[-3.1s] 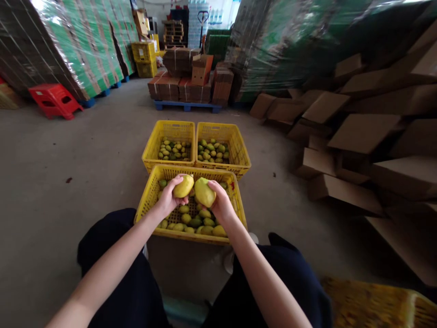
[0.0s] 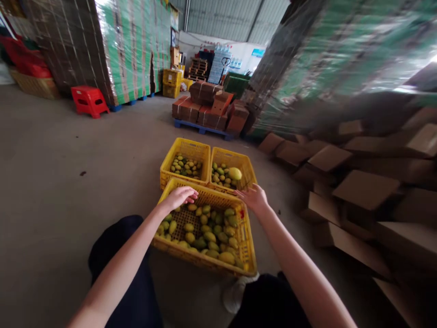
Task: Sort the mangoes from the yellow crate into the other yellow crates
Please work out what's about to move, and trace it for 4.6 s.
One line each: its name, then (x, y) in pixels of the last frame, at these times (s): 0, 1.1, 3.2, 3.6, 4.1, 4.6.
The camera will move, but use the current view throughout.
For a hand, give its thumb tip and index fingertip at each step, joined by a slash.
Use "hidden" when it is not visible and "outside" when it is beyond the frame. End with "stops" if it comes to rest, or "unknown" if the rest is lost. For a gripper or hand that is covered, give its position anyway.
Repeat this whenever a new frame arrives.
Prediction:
large green mango: hidden hidden (251, 218) (248, 219) (244, 206) (244, 211)
small yellow mango: hidden hidden (219, 204) (221, 205) (250, 191) (262, 201)
left hand: (194, 192)/(197, 195) (176, 219)/(173, 215) unknown
right hand: (246, 186)/(244, 182) (259, 208)/(260, 205) (258, 213)/(252, 212) (256, 214)/(251, 213) (252, 204)/(242, 199) (252, 205)/(244, 207)

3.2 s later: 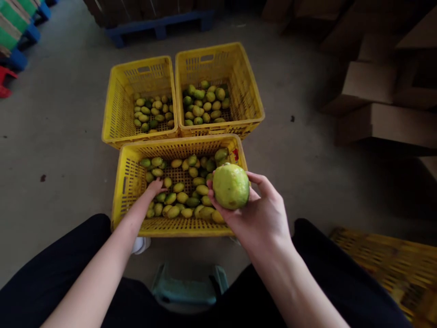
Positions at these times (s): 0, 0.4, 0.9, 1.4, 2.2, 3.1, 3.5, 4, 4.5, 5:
large green mango: (231, 186) (227, 189) (204, 183) (208, 191) (179, 217) (179, 219) (176, 207) (178, 203) (183, 209) (164, 211)
right hand: (244, 173)/(234, 170) (241, 175)/(231, 174) (221, 172)/(198, 168) (220, 176)/(206, 180) (159, 240)/(189, 186) (173, 194)/(168, 209) (164, 228)/(187, 188) (182, 212)/(187, 183) (172, 210)/(181, 193) (171, 212)/(166, 196)

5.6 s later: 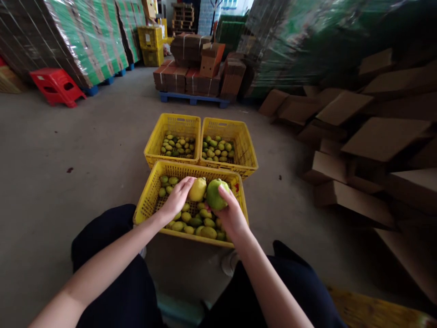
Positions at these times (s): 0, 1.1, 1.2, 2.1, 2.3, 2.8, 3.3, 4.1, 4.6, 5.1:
large green mango: (217, 194) (220, 198) (218, 198) (212, 209) (212, 209) (212, 201) (211, 192) (222, 186) stops
small yellow mango: (197, 190) (199, 197) (198, 198) (191, 200) (192, 200) (189, 189) (188, 182) (198, 179) stops
left hand: (195, 177)/(198, 183) (203, 184)/(208, 191) (202, 183)/(207, 189) (195, 182)/(200, 197) (194, 180)/(201, 197) (186, 178)/(193, 181) (182, 176)/(198, 185) (203, 188)/(197, 172) (201, 185)/(191, 171) (205, 190)/(194, 169)
right hand: (218, 186)/(215, 187) (220, 184)/(217, 186) (220, 184)/(217, 185) (216, 192)/(206, 197) (216, 193)/(205, 196) (223, 186)/(211, 186) (216, 183)/(210, 186) (220, 191)/(231, 180) (226, 184)/(222, 181) (208, 197)/(229, 183)

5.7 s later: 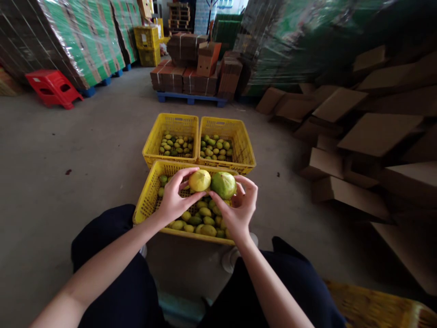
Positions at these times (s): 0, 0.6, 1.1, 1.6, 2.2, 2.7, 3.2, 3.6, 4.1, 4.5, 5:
large green mango: (223, 185) (222, 186) (222, 186) (212, 190) (212, 194) (215, 199) stops
small yellow mango: (199, 180) (198, 181) (199, 182) (193, 187) (186, 189) (182, 190) (185, 192) (184, 190) (186, 190) (184, 189) (188, 189)
left hand: (206, 193)/(198, 171) (204, 193)/(198, 172) (204, 194)/(197, 173) (196, 178)/(197, 178) (183, 179)/(191, 177) (184, 176)/(188, 178) (186, 180)/(192, 181) (185, 175)/(186, 178) (185, 177)/(190, 179) (185, 176)/(188, 178) (185, 179)/(193, 177)
right hand: (211, 193)/(233, 179) (210, 194)/(232, 180) (211, 193)/(231, 180) (219, 183)/(216, 186) (214, 183)/(212, 185) (219, 184)/(210, 183) (217, 185)/(212, 183) (217, 183)/(214, 183) (215, 184)/(211, 182) (219, 184)/(215, 182) (216, 186)/(211, 182)

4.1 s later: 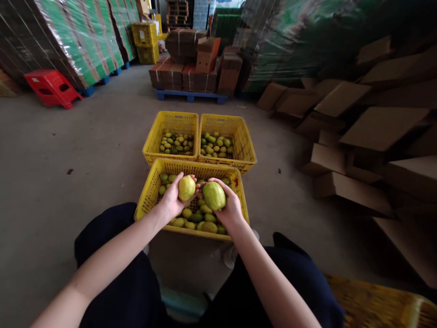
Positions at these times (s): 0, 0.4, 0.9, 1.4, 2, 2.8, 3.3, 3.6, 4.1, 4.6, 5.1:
left hand: (185, 174)/(191, 176) (185, 173)/(189, 175) (185, 176)/(193, 174) (185, 175)/(197, 177) (189, 172)/(196, 184) (184, 172)/(191, 178) (185, 170)/(190, 174) (187, 171)/(194, 176) (184, 173)/(196, 175) (183, 170)/(190, 172) (185, 172)/(190, 172)
right hand: (216, 181)/(212, 179) (220, 180)/(216, 179) (216, 183)/(211, 179) (220, 181)/(218, 180) (220, 183)/(210, 181) (219, 180)/(214, 183) (215, 180)/(214, 182) (217, 182)/(214, 184) (219, 181)/(212, 182) (224, 176)/(217, 174) (221, 176)/(218, 172)

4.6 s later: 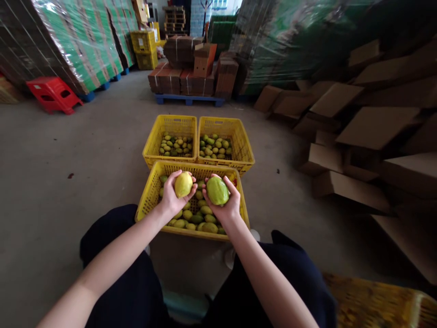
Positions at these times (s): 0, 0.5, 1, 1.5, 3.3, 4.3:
large green mango: (218, 190) (213, 188) (217, 186) (240, 190) hidden hidden
small yellow mango: (183, 185) (186, 187) (182, 179) (195, 202) hidden hidden
large pale green mango: (172, 180) (172, 180) (172, 180) (172, 180) (172, 180) (179, 184)
left hand: (182, 171)/(189, 173) (185, 173)/(189, 172) (179, 170)/(187, 167) (191, 195)/(196, 195) unknown
right hand: (222, 176)/(215, 174) (219, 176)/(216, 172) (224, 176)/(221, 171) (247, 183)/(244, 177) (217, 184)/(213, 180) (228, 183)/(225, 183)

